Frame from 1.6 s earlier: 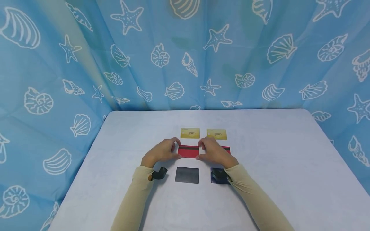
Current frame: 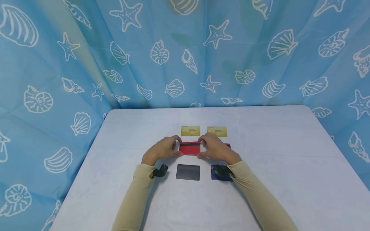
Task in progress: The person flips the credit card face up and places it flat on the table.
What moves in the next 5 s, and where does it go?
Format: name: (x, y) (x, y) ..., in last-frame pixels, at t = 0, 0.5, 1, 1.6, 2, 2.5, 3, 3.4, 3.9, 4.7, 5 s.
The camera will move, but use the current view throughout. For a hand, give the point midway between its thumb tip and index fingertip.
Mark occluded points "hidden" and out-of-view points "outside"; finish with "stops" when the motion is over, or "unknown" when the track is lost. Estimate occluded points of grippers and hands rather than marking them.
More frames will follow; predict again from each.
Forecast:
left hand: (185, 147) (187, 145) (191, 144) (193, 145) (195, 145) (196, 145) (198, 145) (198, 145) (197, 145) (197, 143) (197, 141)

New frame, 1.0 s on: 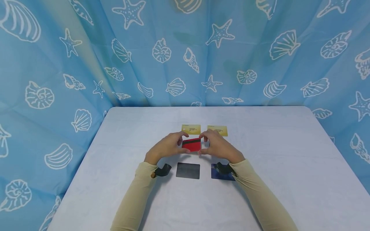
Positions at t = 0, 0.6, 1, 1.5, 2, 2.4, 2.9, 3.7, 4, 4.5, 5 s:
left hand: (192, 143) (194, 144) (196, 144) (197, 144) (198, 144) (199, 144) (198, 144) (198, 142) (198, 140) stops

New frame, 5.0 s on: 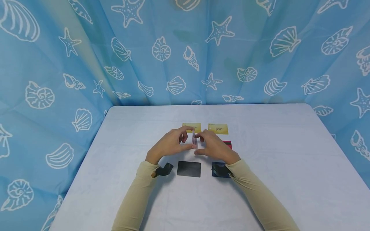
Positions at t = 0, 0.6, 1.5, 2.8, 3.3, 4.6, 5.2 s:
left hand: (197, 137) (192, 135) (187, 138) (186, 142) stops

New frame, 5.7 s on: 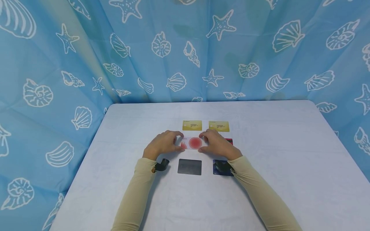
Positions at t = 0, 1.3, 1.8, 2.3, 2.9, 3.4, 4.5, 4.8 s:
left hand: (187, 143) (194, 131) (205, 131) (212, 135) (214, 141) (214, 142) stops
right hand: (201, 143) (217, 125) (225, 126) (230, 130) (229, 136) (229, 142) (232, 145) (231, 145)

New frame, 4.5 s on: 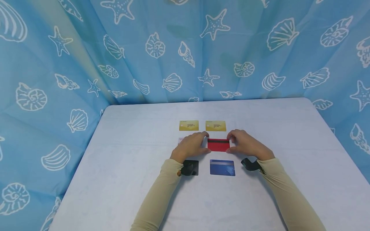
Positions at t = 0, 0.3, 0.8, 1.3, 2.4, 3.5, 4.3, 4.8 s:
red and white credit card: (219, 145) (219, 145) (218, 145) (218, 143) (218, 141) (218, 141) (217, 139) (216, 138)
left hand: (211, 143) (211, 144) (211, 143) (211, 143) (215, 140) (220, 141) (222, 139) (221, 137)
right hand: (228, 145) (228, 145) (228, 145) (228, 144) (228, 140) (225, 139) stops

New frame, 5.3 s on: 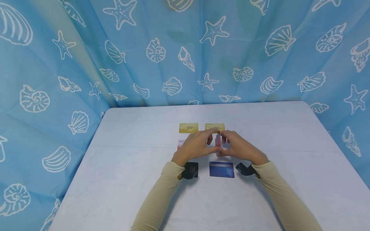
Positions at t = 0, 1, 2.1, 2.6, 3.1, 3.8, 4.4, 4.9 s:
left hand: (222, 140) (217, 136) (211, 139) (210, 141) (210, 143) stops
right hand: (218, 146) (222, 144) stops

